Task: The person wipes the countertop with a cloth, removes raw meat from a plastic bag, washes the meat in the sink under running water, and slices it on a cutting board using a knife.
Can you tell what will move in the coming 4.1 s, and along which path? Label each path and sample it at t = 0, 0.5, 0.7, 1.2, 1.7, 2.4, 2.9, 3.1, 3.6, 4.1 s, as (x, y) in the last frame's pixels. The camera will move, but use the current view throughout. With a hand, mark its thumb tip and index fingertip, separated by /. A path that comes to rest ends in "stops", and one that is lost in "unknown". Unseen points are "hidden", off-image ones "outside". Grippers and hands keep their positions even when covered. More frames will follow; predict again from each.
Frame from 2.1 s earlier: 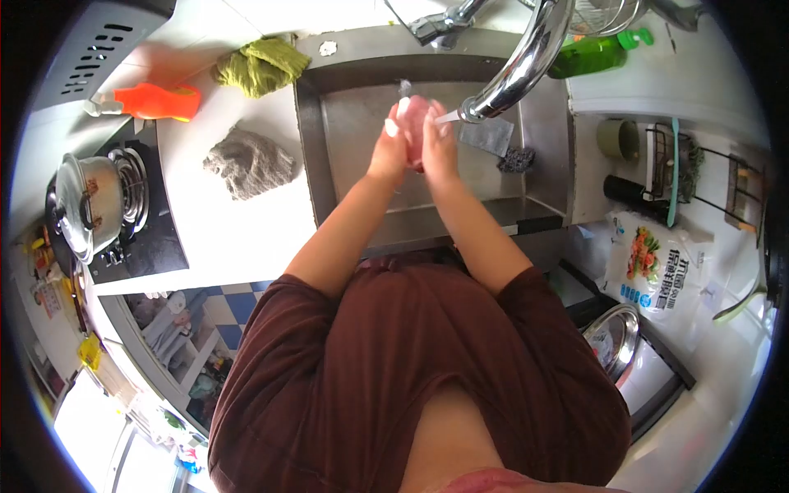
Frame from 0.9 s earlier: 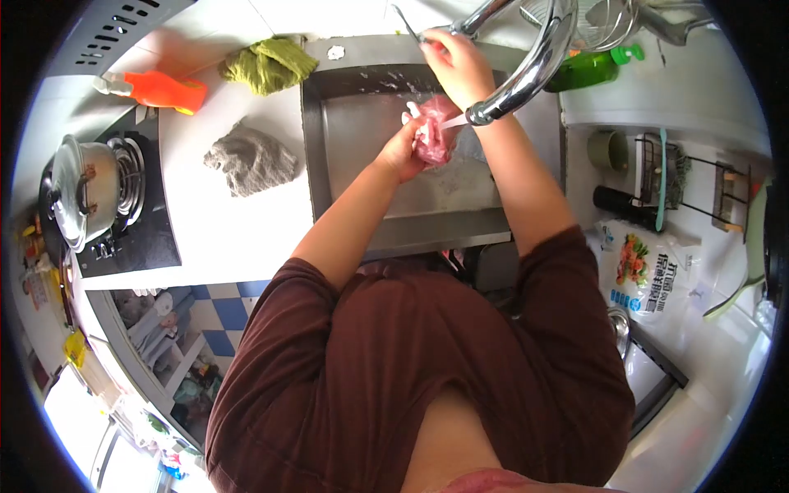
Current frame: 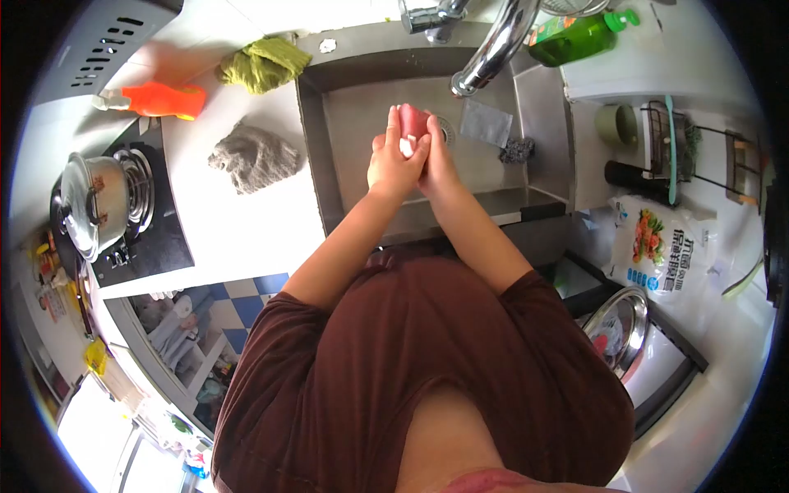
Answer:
large piece of raw pork: (413, 124) (417, 128) (414, 139) (415, 164) (394, 137) (421, 129) (393, 119) (395, 112) (379, 111) (393, 121)
bunch of small pork scraps: (407, 145) (409, 152) (392, 149) (383, 151) (352, 141) (391, 156) (351, 134) (352, 132) (331, 128) (340, 134)
left hand: (424, 141)/(391, 111) (425, 146)/(402, 114) (416, 144)/(401, 114) (406, 141)/(412, 145) (370, 127)/(385, 120) (412, 140)/(396, 108) (371, 114)/(386, 104) (371, 110)/(386, 104) (345, 102)/(371, 93) (358, 110)/(368, 101)
right hand: (427, 123)/(406, 127) (435, 120)/(412, 122) (438, 115)/(412, 116) (426, 112)/(413, 122) (441, 108)/(430, 113) (452, 127)/(412, 119) (402, 133)/(417, 115) (394, 126)/(418, 93) (398, 124)/(376, 138) (399, 130)/(388, 146)

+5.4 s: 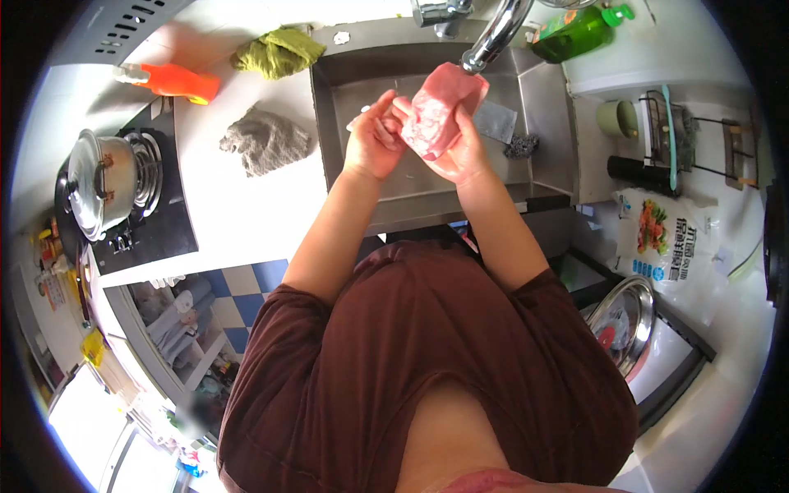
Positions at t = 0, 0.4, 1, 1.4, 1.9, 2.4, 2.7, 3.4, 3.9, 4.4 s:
large piece of raw pork: (443, 110) (441, 115) (439, 122) (445, 123) (433, 125) (433, 121) (422, 128) (402, 116) (393, 104) (411, 121)
bunch of small pork scraps: (380, 126) (394, 129) (387, 126) (390, 124) (384, 131) (382, 119) (376, 114) (363, 101) hidden hidden
left hand: (376, 104)/(392, 95) (381, 103)/(412, 102) (387, 102)/(396, 120) (383, 95)/(403, 125) (382, 102)/(386, 123) (368, 89)/(387, 106) (404, 96)/(413, 105) (379, 86)/(380, 87) (359, 78)/(372, 79) (391, 88)/(398, 89)
right hand: (461, 101)/(416, 97) (451, 108)/(424, 103) (447, 119)/(424, 111) (451, 120)/(432, 109) (436, 125)/(427, 112) (434, 125)/(431, 99) (417, 115)/(424, 99) (435, 108)/(413, 118) (411, 100)/(406, 113) (426, 98)/(415, 87)

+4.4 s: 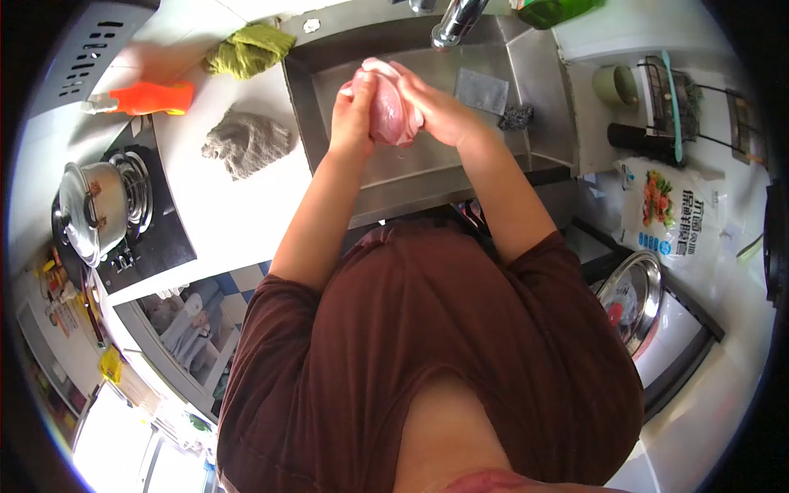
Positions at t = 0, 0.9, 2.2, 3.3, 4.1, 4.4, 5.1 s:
large piece of raw pork: (391, 105) (357, 132) (343, 123) (177, 275) (181, 385) (175, 396) (149, 387)
left hand: (365, 73)/(374, 72) (322, 104)/(347, 104) (298, 101)/(337, 87) (163, 288)/(169, 251) (185, 402)/(176, 385) (177, 411)/(170, 398) (142, 388)/(146, 384)
right hand: (402, 80)/(392, 68) (415, 126)/(415, 123) (401, 90)/(382, 91) (194, 205)/(194, 186) (155, 381)/(159, 380) (152, 397)/(156, 397) (133, 379)/(136, 378)

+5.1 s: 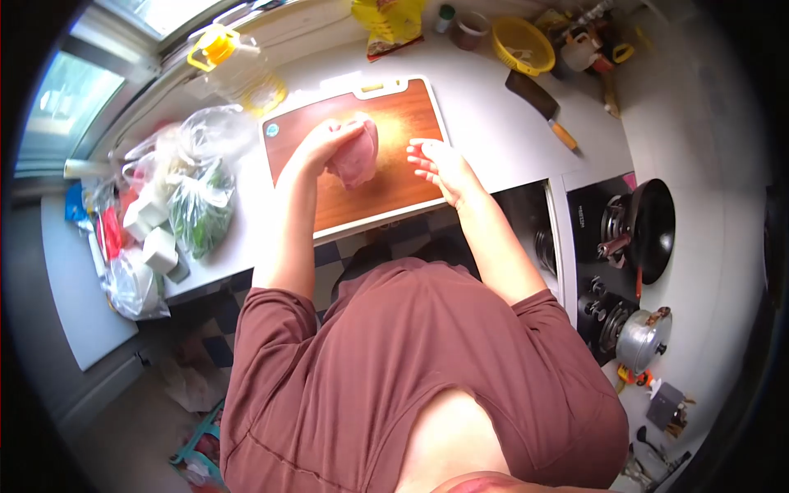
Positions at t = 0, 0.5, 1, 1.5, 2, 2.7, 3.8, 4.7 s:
large piece of raw pork: (354, 152) (346, 136) (353, 143) (364, 130) (367, 127) (288, 123) (295, 126) (295, 126)
cleaver with wooden handle: (538, 100) (538, 100) (532, 97) (493, 93) (432, 107) (411, 128) stops
small piece of pork fat: hidden hidden hidden hidden hidden (351, 123) (390, 137) (393, 141)
left hand: (359, 127)/(357, 136) (335, 107)/(330, 104) (340, 121)/(337, 112) (372, 142)/(348, 116) (361, 136)/(349, 116) (336, 129)/(335, 120) (391, 144)/(380, 137) (388, 147)/(384, 146)
right hand: (425, 144)/(413, 143) (483, 120)/(477, 120) (546, 128)/(551, 122) (506, 125)/(515, 118) (452, 145)/(452, 138) (434, 159)/(434, 144) (438, 162)/(430, 149) (438, 164)/(430, 152)

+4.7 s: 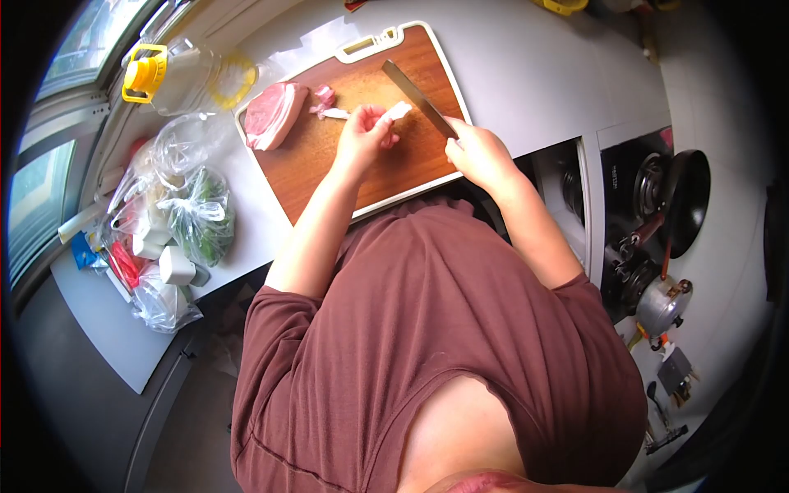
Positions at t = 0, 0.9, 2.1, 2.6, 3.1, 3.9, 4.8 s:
cleaver with wooden handle: (417, 99) (406, 127) (396, 120) (381, 108) (408, 106) (355, 104) (349, 100)
left hand: (390, 121)/(385, 120) (393, 132)/(404, 115) (392, 133)/(398, 122) (393, 135)/(397, 124) (390, 128)/(390, 121) (385, 134)/(384, 124) (383, 132)/(381, 125)
right hand: (453, 143)/(443, 123) (443, 168)/(443, 148) (436, 155)/(438, 146) (427, 138)/(429, 136) (438, 142)/(442, 139) (401, 122)/(405, 125) (392, 123)/(396, 121)

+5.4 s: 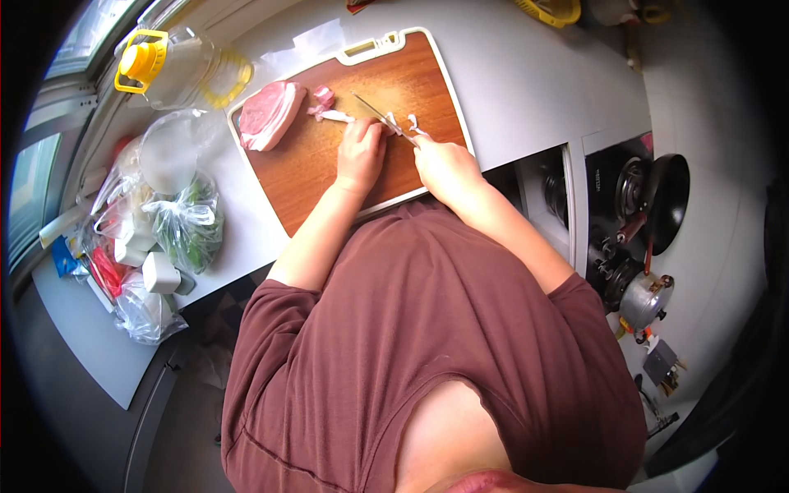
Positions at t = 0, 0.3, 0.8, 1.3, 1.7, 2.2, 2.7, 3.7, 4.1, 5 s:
cleaver with wooden handle: (383, 118) (366, 85) (389, 120) (363, 103) (394, 105) (362, 105) (380, 118) (354, 99) (387, 122) (388, 130)
right hand: (423, 150)/(424, 150) (405, 124)/(407, 122) (432, 159)/(430, 156) (408, 136)/(407, 133) (433, 143)/(430, 140) (406, 135)/(407, 134) (420, 148)/(418, 147) (396, 131)/(397, 129) (426, 159)/(424, 152) (428, 166)/(425, 160)

